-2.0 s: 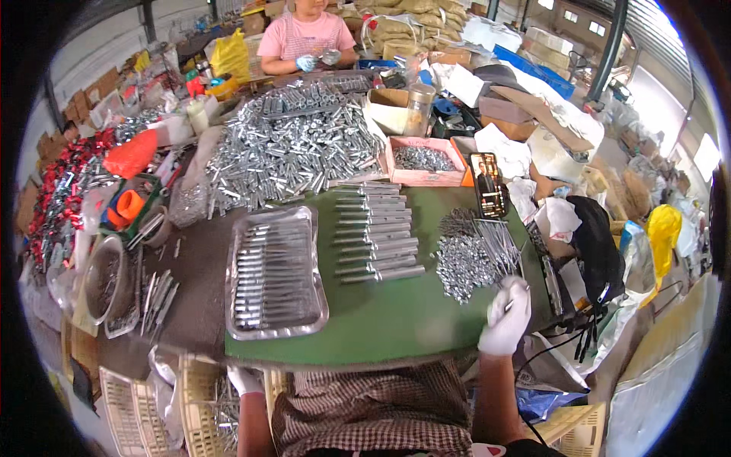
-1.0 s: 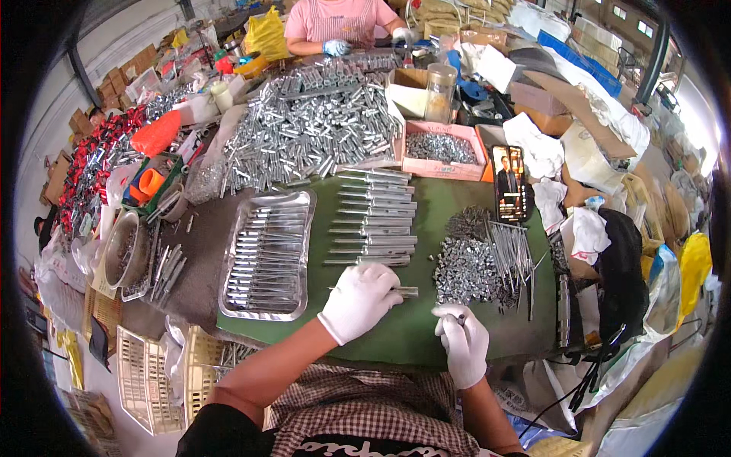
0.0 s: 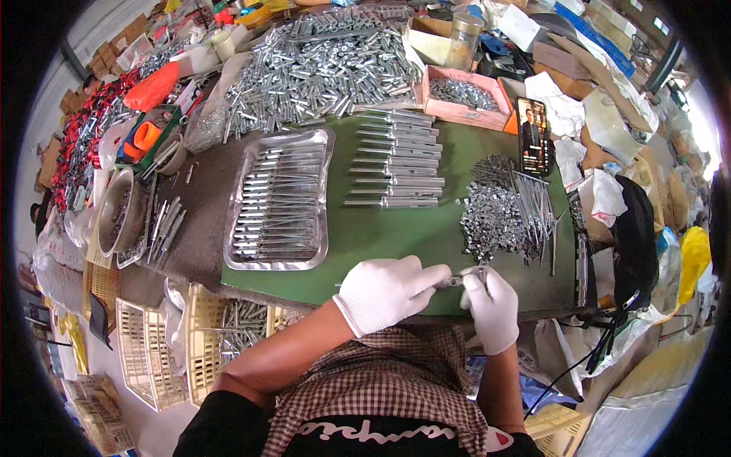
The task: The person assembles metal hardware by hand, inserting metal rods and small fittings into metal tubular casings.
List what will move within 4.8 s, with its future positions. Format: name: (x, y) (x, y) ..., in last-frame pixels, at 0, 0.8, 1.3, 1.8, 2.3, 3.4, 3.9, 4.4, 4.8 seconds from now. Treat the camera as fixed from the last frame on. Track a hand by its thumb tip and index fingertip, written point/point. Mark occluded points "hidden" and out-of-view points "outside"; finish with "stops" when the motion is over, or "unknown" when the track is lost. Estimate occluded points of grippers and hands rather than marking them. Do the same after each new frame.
slim metal hand tool: (483, 278) (514, 213) (489, 283) (506, 285) (503, 279) (516, 270) (517, 279) (497, 288) (492, 293)
left hand: (426, 288)/(441, 280) (435, 285)/(446, 280) (441, 288)/(450, 280) (446, 295)/(453, 287) (446, 294)/(453, 285) (442, 295)/(462, 279) (438, 297)/(432, 289) (354, 291)/(358, 267) (416, 224)/(413, 209)
right hand: (470, 275)/(466, 278) (508, 213)/(512, 208) (479, 281)/(482, 273) (489, 276)/(494, 274) (490, 277)/(493, 272) (538, 252)/(509, 281) (524, 263)/(505, 289) (511, 261)/(491, 252) (502, 266)/(485, 259)

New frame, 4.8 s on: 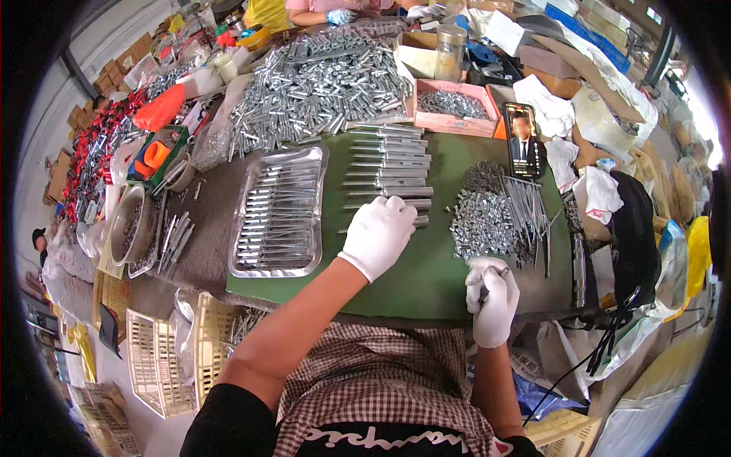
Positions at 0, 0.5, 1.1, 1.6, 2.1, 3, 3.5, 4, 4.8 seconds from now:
metal tubular casing with rod: (391, 225) (421, 280) (425, 281) (416, 288) (419, 292) (419, 293) stops
slim metal hand tool: (483, 295) (482, 280) (494, 282) (498, 226) (479, 287) (498, 289) (483, 292) (477, 292) (497, 286)
left hand: (408, 232)/(405, 218) (432, 293)/(440, 274) (436, 286)/(451, 276) (435, 289)/(448, 280) (440, 291)/(452, 281) (441, 295)/(448, 286) (441, 297)/(451, 285) (438, 296)/(457, 281) (439, 298)/(451, 282)
right hand: (492, 267)/(474, 262) (471, 280)/(459, 280) (475, 283)/(474, 278) (495, 230)/(500, 223) (468, 287)/(473, 279) (481, 288)/(483, 281) (469, 294)/(477, 291) (470, 296)/(479, 290) (496, 266)/(482, 287)

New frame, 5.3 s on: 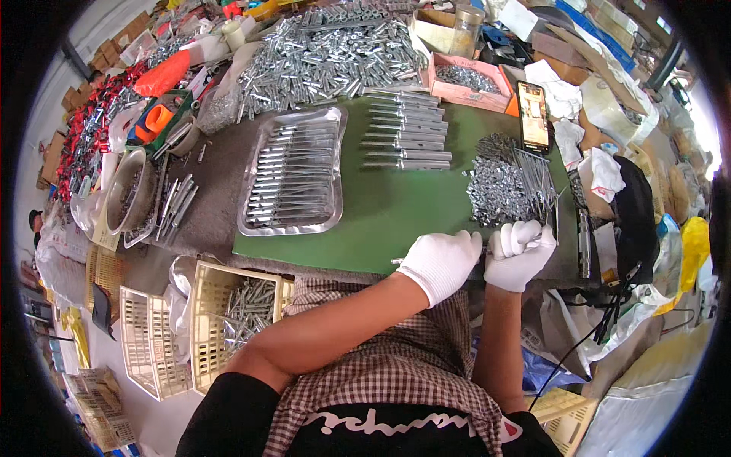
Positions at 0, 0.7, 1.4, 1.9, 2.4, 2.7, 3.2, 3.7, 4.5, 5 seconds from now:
metal tubular casing with rod: (443, 255) (447, 256) (436, 256) (433, 257) (448, 254) (311, 284) hidden hidden hidden hidden
metal tubular casing with rod: (411, 165) (411, 165) (411, 165) (411, 165) (411, 165) (411, 165) (407, 165) (422, 216) (442, 245) (444, 250)
slim metal hand tool: (531, 243) (516, 247) (502, 250) (526, 230) (525, 244) (526, 233) (500, 258) (503, 242) (507, 245) (503, 248)
left hand: (467, 254)/(466, 242) (468, 253)/(465, 243) (460, 260)/(474, 240) (454, 264)/(469, 248) (469, 256)/(463, 252) (330, 288)/(328, 269) (425, 177)/(421, 168) (441, 236)/(447, 219) (448, 250)/(466, 239) (451, 254)/(464, 246)
right hand: (551, 225)/(526, 246) (497, 229)/(492, 237) (483, 254)/(491, 252) (546, 211)/(521, 234) (538, 222)/(515, 252) (520, 231)/(514, 224) (509, 228)/(492, 225) (497, 235)/(482, 225) (490, 244)/(487, 245) (490, 248)/(488, 247)

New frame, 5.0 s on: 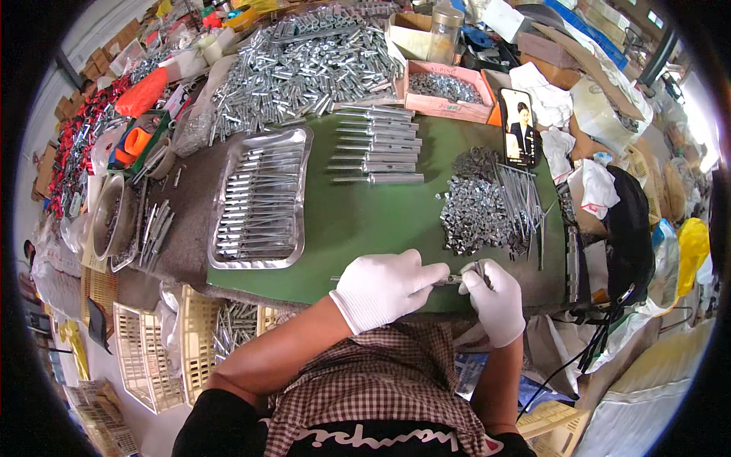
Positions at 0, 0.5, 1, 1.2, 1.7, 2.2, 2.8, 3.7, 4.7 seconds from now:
metal tubular casing with rod: (416, 280) (406, 283) (405, 283) (404, 284) (405, 285) (408, 288) (407, 286) (407, 287) (230, 331)
slim metal hand tool: (482, 274) (472, 201) (472, 284) (472, 287) (505, 252) (483, 286) (474, 284) (510, 260) (508, 252)
left hand: (423, 285)/(437, 277) (427, 287)/(442, 278) (431, 285)/(438, 276) (430, 287)/(437, 277) (430, 288)/(438, 279) (435, 290)/(441, 278) (437, 293)/(449, 271) (428, 292)/(449, 273) (248, 320)/(243, 303)
right hand: (467, 276)/(466, 274) (477, 207)/(479, 203) (456, 284)/(465, 280) (456, 284)/(462, 279) (497, 257)/(506, 247) (468, 288)/(473, 277) (459, 286)/(472, 284) (529, 244)/(503, 268) (506, 246)/(495, 239)

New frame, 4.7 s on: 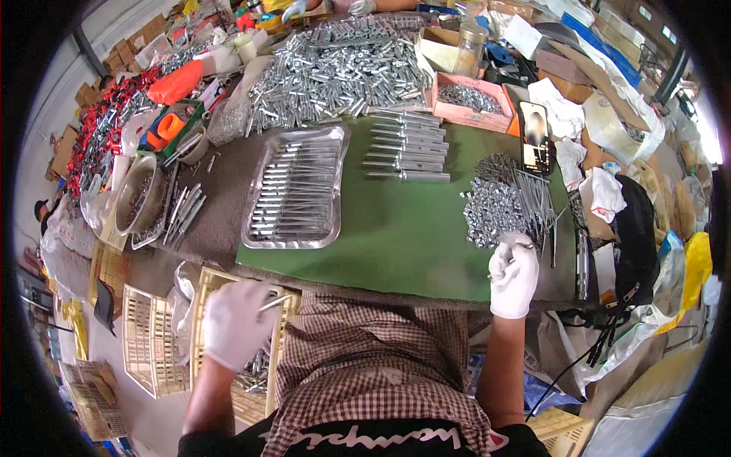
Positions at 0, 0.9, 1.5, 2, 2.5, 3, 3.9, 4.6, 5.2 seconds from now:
metal tubular casing with rod: (412, 176) (402, 199) (434, 257) (435, 265) (436, 267) (420, 270) (427, 276) stops
slim metal hand tool: (521, 247) (493, 272) (499, 263) (501, 267) (499, 266) (479, 195) (515, 263) (509, 271) (493, 276)
left hand: (273, 302)/(269, 286) (415, 205)/(409, 191) (446, 272)/(455, 253) (446, 272)/(462, 262) (449, 271)/(461, 262) (440, 273)/(453, 266) (449, 278)/(458, 269) stops
right hand: (519, 241)/(508, 234) (497, 249)/(480, 244) (489, 257)/(474, 255) (483, 264)/(481, 267) (482, 267)/(480, 263) (474, 199)/(485, 197) (502, 259)/(506, 257) (494, 268)/(497, 263) (472, 279)/(482, 276)

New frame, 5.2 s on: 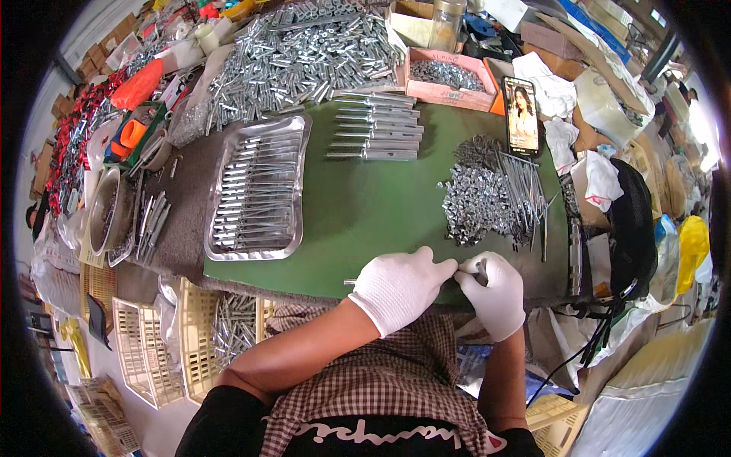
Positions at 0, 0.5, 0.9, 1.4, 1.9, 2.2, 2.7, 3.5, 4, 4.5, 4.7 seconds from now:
metal tubular casing with rod: (377, 155) (377, 155) (377, 155) (377, 155) (373, 153) (384, 183) (412, 265) (402, 278) stops
slim metal hand tool: (481, 273) (517, 247) (497, 269) (506, 250) (483, 275) (484, 278) (482, 264) (530, 213) (487, 180) (484, 251) (471, 276)
left hand: (434, 281)/(448, 265) (434, 278)/(447, 263) (436, 277)/(435, 269) (242, 332)/(237, 319) (392, 164)/(389, 152) (402, 189)/(398, 178) (426, 281)/(437, 258) (424, 278)/(438, 271) stops
right hand: (458, 276)/(468, 273) (539, 230)/(507, 254) (498, 243)/(485, 271) (504, 248)/(489, 240) (491, 245)/(470, 243) (492, 250)/(473, 242) (472, 260)/(456, 262) (522, 210)/(523, 207) (480, 182)/(488, 183) (472, 252)/(473, 240) (458, 275)/(464, 267)

